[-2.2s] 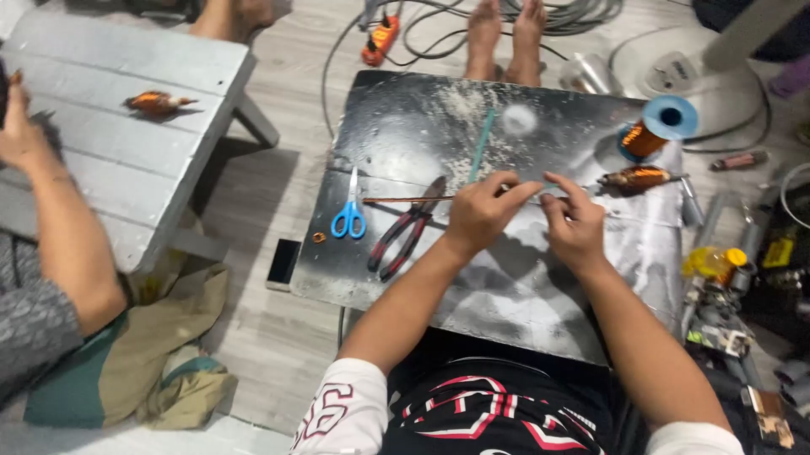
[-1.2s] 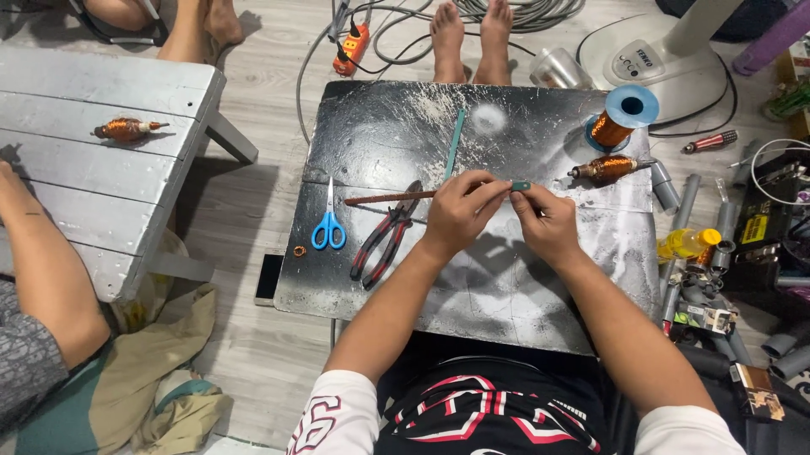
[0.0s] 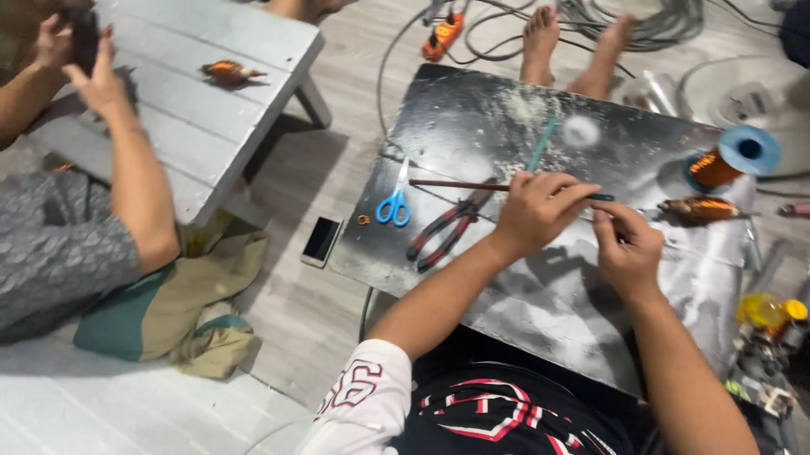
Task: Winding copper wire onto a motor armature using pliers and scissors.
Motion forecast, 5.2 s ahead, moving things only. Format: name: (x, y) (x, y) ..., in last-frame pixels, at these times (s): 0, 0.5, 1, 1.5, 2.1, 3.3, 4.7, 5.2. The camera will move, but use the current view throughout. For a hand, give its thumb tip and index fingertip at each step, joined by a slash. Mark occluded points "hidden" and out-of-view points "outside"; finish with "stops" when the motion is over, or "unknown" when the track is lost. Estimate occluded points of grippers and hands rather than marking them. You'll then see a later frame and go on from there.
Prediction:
green strip wrapped in copper wire: (509, 188) (518, 189) (530, 196) (531, 201) (509, 202) (504, 205) (510, 201) (502, 201)
left hand: (590, 198)/(596, 186) (595, 212)/(606, 191) (380, 76)/(343, 43) (545, 211)/(546, 176) (594, 201)/(580, 200) (598, 202)/(597, 196) (576, 227)/(589, 225) (575, 205)/(589, 204)
right hand: (597, 209)/(593, 203) (614, 212)/(612, 200) (619, 200)/(622, 205) (628, 193)/(626, 202) (606, 212)/(605, 209) (601, 207)/(597, 202) (608, 222)/(604, 221) (606, 207)/(600, 200)

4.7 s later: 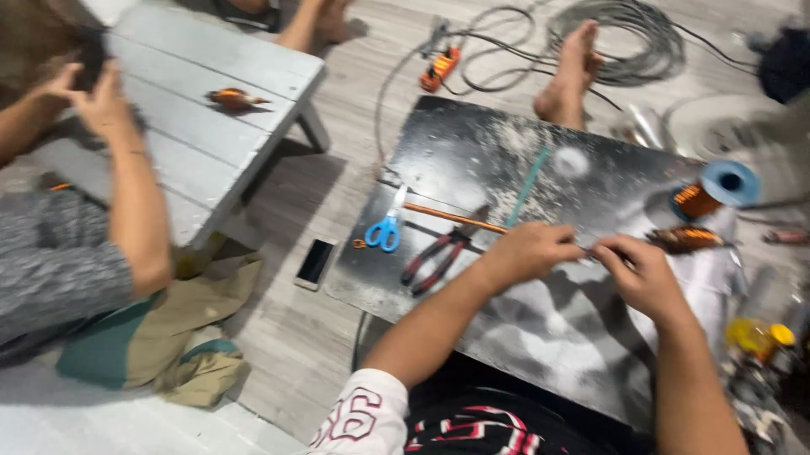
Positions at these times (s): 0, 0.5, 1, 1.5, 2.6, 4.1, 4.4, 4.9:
left hand: (569, 257)/(580, 256) (567, 236)/(580, 234) (575, 230)/(581, 223) (580, 231)/(581, 223) (591, 243)/(586, 233) (583, 234)/(580, 228) stops
right hand: (599, 253)/(595, 251) (596, 239)/(591, 232) (588, 241)/(590, 235) (587, 242)/(600, 231) (602, 243)/(615, 230) (597, 243)/(597, 240) (595, 243)/(597, 226) (595, 241)/(592, 231)

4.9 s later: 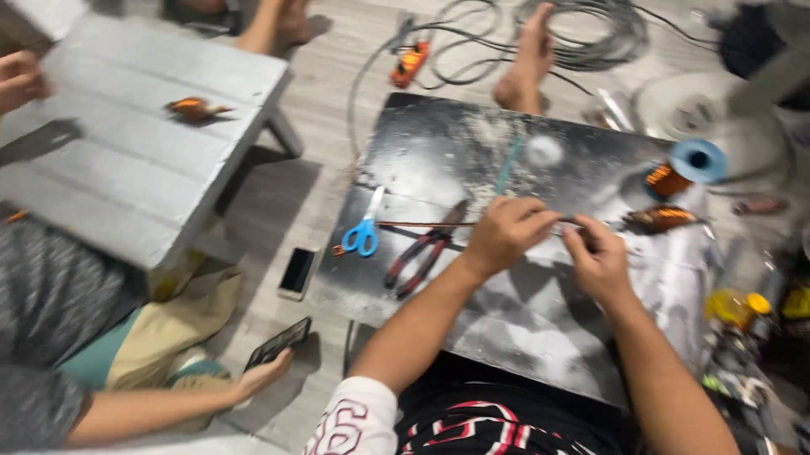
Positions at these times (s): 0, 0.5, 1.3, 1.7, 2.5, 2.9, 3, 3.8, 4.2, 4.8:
green strip wrapped in copper wire: (475, 224) (480, 227) (480, 224) (486, 222) (491, 216) (520, 212) stops
black smartphone: (277, 346) (277, 346) (277, 346) (277, 346) (277, 346) (277, 346) (277, 346) (294, 350) (286, 335) (279, 332)
left hand: (553, 224)/(556, 218) (556, 224)/(563, 218) (559, 224)/(563, 213) (563, 227)/(566, 215) (556, 231)/(567, 218) (386, 307)/(380, 311) (312, 342)/(312, 339) (320, 364)/(300, 322) (303, 349)/(277, 324) (208, 271)/(203, 265)
right hand: (568, 230)/(564, 220) (558, 225)/(554, 218) (566, 227)/(564, 217) (577, 233)/(572, 228) (581, 224)/(583, 221) (602, 213)/(603, 218) (602, 212)/(603, 217) (603, 216)/(601, 225) (602, 220)/(600, 236) (605, 220)/(601, 221)

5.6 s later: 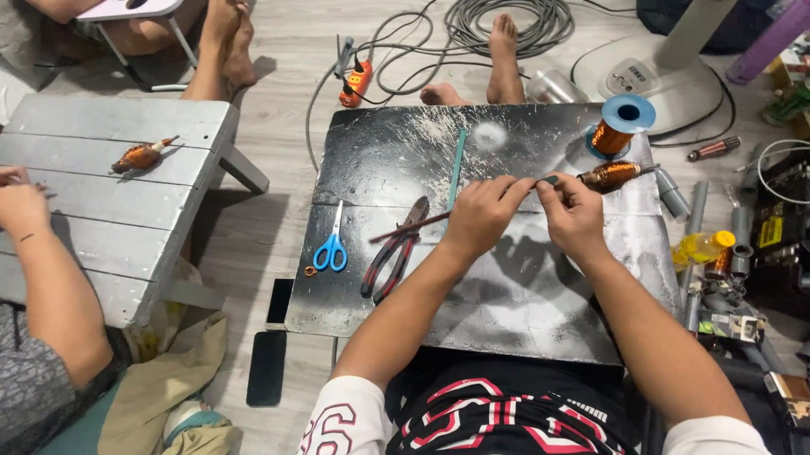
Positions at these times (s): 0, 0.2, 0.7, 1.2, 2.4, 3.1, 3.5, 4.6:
green strip wrapped in copper wire: (458, 212) (453, 218) (450, 218) (447, 217) (438, 218) (442, 216) (438, 218) (431, 219)
left hand: (526, 188)/(529, 181) (524, 193)/(526, 183) (514, 188)/(524, 176) (512, 196)/(522, 187) (514, 205)/(514, 194) (522, 212)/(522, 209) (518, 216)/(521, 206) (505, 191)/(508, 181)
right hand: (539, 181)/(537, 182) (535, 180)/(532, 182) (528, 188)/(526, 194) (523, 189)/(520, 189) (522, 195)/(520, 192) (526, 197)/(525, 194) (531, 201)/(525, 198) (515, 200)/(510, 198)

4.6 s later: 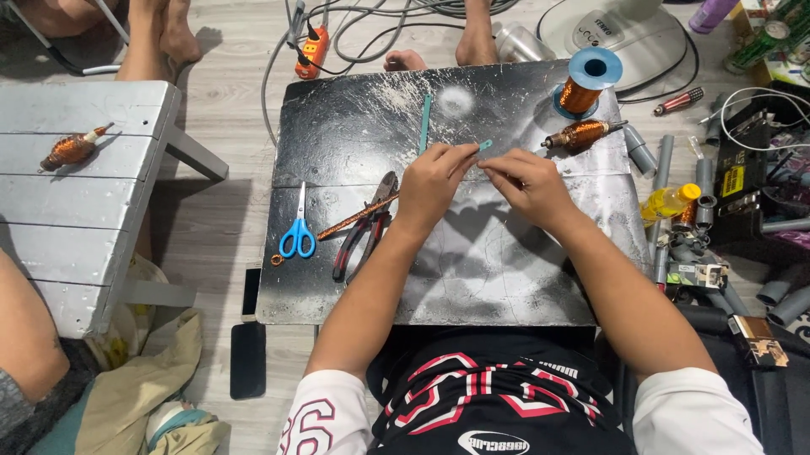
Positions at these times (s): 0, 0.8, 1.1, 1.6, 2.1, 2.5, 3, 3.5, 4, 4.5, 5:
left hand: (475, 158)/(476, 147) (484, 165)/(486, 151) (479, 162)/(483, 150) (484, 168)/(476, 159) (479, 171)/(479, 169) (479, 169)/(478, 168) (476, 173)/(487, 158) (478, 161)/(486, 156) (484, 164)/(487, 147) (486, 161)/(489, 153) (480, 161)/(484, 157)
right hand: (485, 167)/(480, 165) (488, 168)/(477, 169) (484, 171)/(475, 170) (481, 178)/(471, 177) (480, 179)/(471, 178) (479, 179)/(471, 179) (486, 174)/(475, 172) (490, 171)/(480, 169) (486, 166)/(474, 165) (491, 160)/(481, 141) (488, 163)/(477, 157)

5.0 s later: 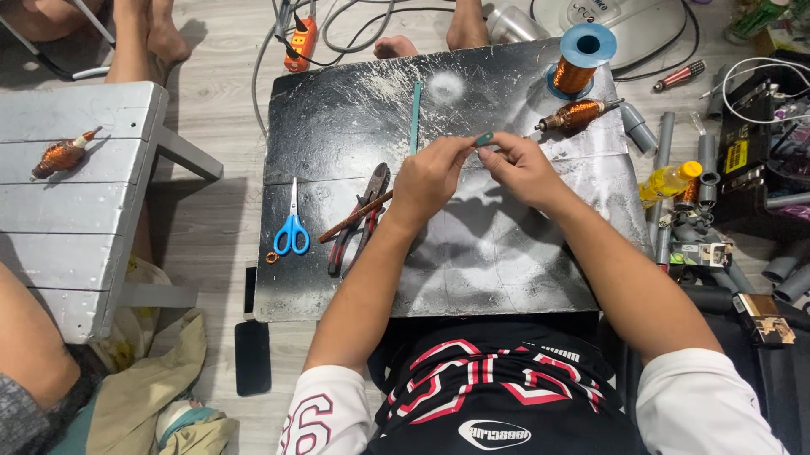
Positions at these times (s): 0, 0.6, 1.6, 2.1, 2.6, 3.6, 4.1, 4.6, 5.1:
left hand: (470, 149)/(474, 145) (472, 155)/(472, 147) (471, 153)/(470, 145) (466, 150)/(473, 144) (471, 150)/(480, 138) (465, 151)/(479, 134) (452, 147)/(477, 132) (450, 150)/(471, 140) (466, 153)/(474, 139)
right hand: (478, 151)/(466, 145) (476, 152)/(467, 162) (478, 152)/(468, 147) (482, 148)/(479, 148) (482, 145)/(483, 141) (486, 144)/(480, 135) (486, 141)/(481, 132) (488, 141)/(476, 145) (487, 145)/(476, 137)

